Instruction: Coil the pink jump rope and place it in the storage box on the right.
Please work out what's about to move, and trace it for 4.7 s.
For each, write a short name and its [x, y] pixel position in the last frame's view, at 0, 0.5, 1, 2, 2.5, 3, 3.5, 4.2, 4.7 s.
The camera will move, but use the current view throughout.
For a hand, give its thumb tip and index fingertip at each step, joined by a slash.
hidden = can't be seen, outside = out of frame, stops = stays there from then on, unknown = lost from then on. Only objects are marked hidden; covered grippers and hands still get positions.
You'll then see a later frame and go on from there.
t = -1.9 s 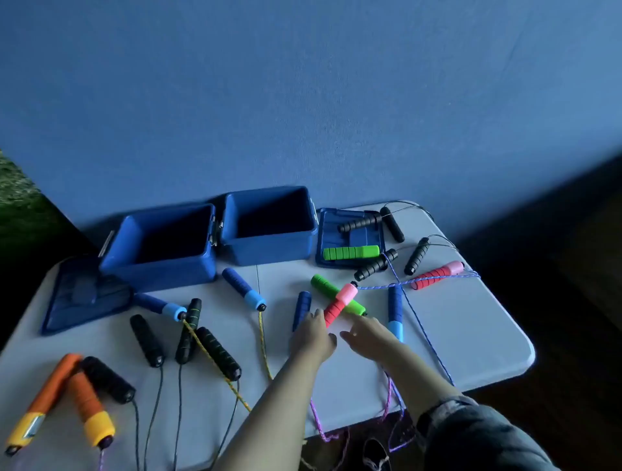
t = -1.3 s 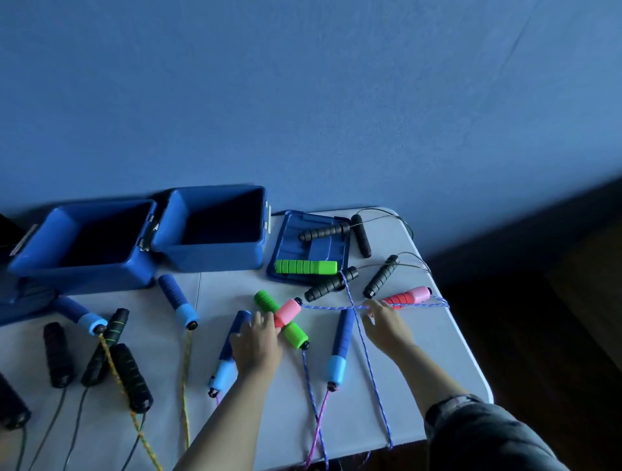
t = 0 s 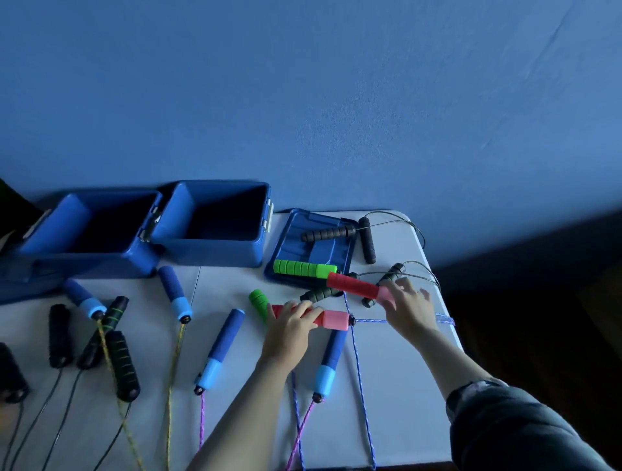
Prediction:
pink-handled jump rope with blue cord: [342, 305] [270, 310] [258, 325] [253, 320] [256, 332] [246, 330] [245, 335] [248, 323] [228, 284]
left hand: [308, 331]/[317, 314] [256, 337]/[247, 315] [240, 343]/[232, 321] [234, 351]/[237, 325] [240, 337]/[246, 324] [221, 364]/[240, 323] [215, 379]/[241, 328] [245, 390]/[241, 330] [213, 320]/[214, 281]
right hand: [384, 301]/[381, 286] [281, 309]/[281, 298] [266, 348]/[261, 315] [256, 319]/[258, 300] [252, 289]/[254, 306] [262, 317]/[253, 306] [261, 330]/[259, 302] [257, 314]/[253, 297] [242, 288]/[239, 306]

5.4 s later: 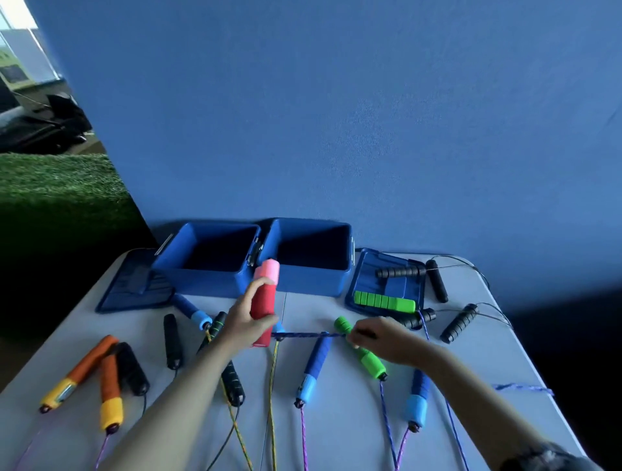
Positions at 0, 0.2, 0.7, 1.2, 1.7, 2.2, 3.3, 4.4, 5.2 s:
pink-handled jump rope with blue cord: [264, 300] [287, 312] [331, 350] [332, 341] [325, 328] [283, 276] [261, 271] [302, 337] [291, 293]
left hand: [278, 316]/[278, 285] [297, 338]/[305, 302] [310, 370]/[331, 329] [316, 368]/[329, 318] [331, 346]/[329, 302] [280, 277]/[267, 260] [266, 274]/[251, 270] [292, 339]/[290, 316] [287, 304]/[283, 280]
right hand: [349, 335]/[356, 345] [351, 319]/[355, 322] [341, 313]/[340, 313] [343, 307]/[345, 311] [362, 335]/[353, 338] [313, 354]/[320, 368] [345, 383]/[342, 396] [344, 295]/[340, 307] [318, 338]/[314, 357]

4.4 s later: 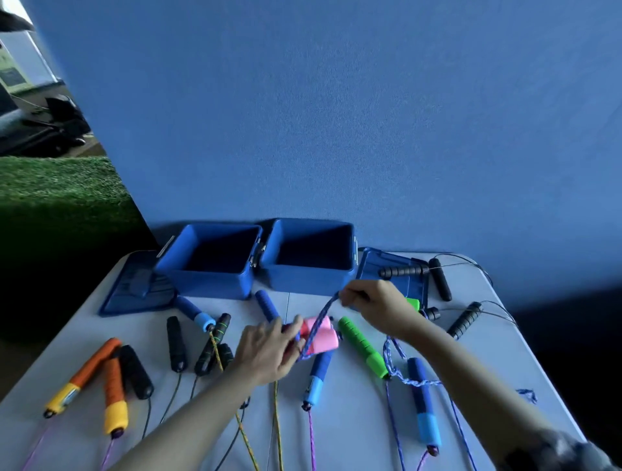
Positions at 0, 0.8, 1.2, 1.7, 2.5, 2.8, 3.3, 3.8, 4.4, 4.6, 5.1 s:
pink-handled jump rope with blue cord: [307, 338] [296, 294] [253, 275] [294, 333] [287, 287] [245, 261] [248, 281] [305, 375] [289, 319] [279, 304] [266, 305]
left hand: [297, 340]/[295, 317] [293, 305]/[287, 280] [251, 278]/[236, 275] [285, 336]/[279, 322] [291, 299]/[276, 268] [252, 262]/[232, 256] [255, 286]/[229, 268] [303, 387]/[303, 348] [293, 328]/[284, 297] [286, 309]/[270, 290] [273, 311]/[259, 302]
right hand: [349, 295]/[345, 307] [323, 339]/[320, 358] [303, 358]/[310, 373] [321, 308]/[324, 322] [325, 315]/[329, 339] [322, 329]/[323, 354] [313, 343]/[325, 354] [333, 291]/[331, 301] [327, 341]/[326, 354] [311, 350]/[307, 360] [305, 358]/[307, 362]

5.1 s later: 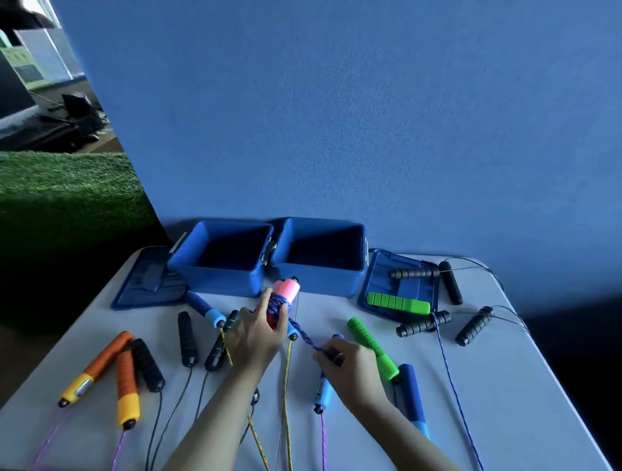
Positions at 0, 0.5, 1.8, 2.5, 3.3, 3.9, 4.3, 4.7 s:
pink-handled jump rope with blue cord: [279, 303] [276, 312] [317, 345] [327, 358] [335, 368] [329, 363] [331, 367] [334, 365]
left hand: [286, 309]/[271, 299] [280, 319]/[266, 295] [322, 363]/[321, 318] [336, 378]/[329, 322] [342, 386]/[341, 333] [337, 383]/[335, 329] [337, 386]/[337, 329] [340, 387]/[341, 329]
right hand: [318, 357]/[320, 361] [331, 348]/[334, 358] [349, 339]/[346, 342] [353, 341]/[352, 335] [354, 327]/[353, 331] [348, 347]/[340, 346] [351, 343]/[345, 334] [350, 353]/[352, 343]

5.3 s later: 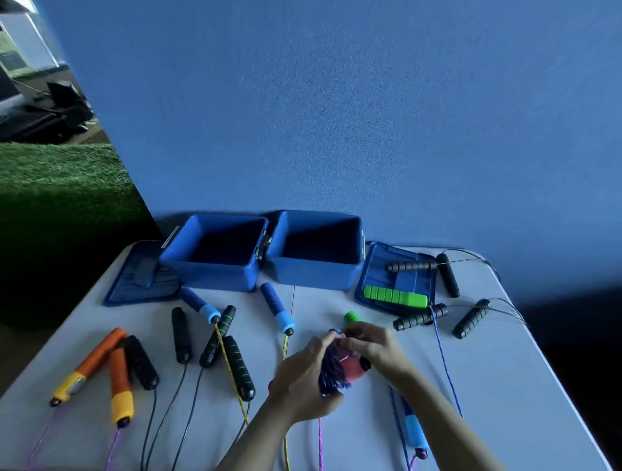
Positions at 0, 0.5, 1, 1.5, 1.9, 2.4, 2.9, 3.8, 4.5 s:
pink-handled jump rope with blue cord: [335, 366] [326, 353] [337, 366] [338, 354] [339, 354] [332, 351] [308, 366] [326, 329] [309, 261]
left hand: [338, 390]/[342, 333] [340, 371]/[326, 331] [355, 384]/[344, 341] [341, 331]/[336, 318] [341, 338]/[335, 327] [321, 312]/[319, 312] [299, 327]/[298, 324] [315, 294]/[316, 289] [280, 246]/[276, 238]
right hand: [342, 344]/[339, 339] [341, 347]/[340, 336] [353, 342]/[350, 340] [341, 327]/[343, 325] [335, 333]/[343, 339] [332, 316]/[326, 326] [309, 327]/[305, 343] [324, 335]/[324, 309] [308, 267]/[316, 241]

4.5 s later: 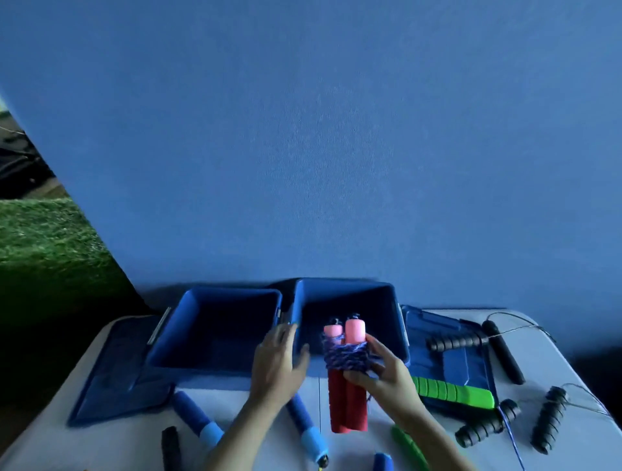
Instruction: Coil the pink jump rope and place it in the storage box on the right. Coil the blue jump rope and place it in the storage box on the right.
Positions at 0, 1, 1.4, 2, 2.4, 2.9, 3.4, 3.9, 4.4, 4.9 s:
pink-handled jump rope with blue cord: [346, 366] [315, 335] [314, 333] stops
blue-handled jump rope with yellow cord: [255, 429] [255, 429] [255, 429] [255, 429] [255, 429] [255, 429] [253, 427] [279, 438] [323, 436] [319, 430]
right hand: [348, 380]/[356, 342] [312, 355]/[323, 327] unknown

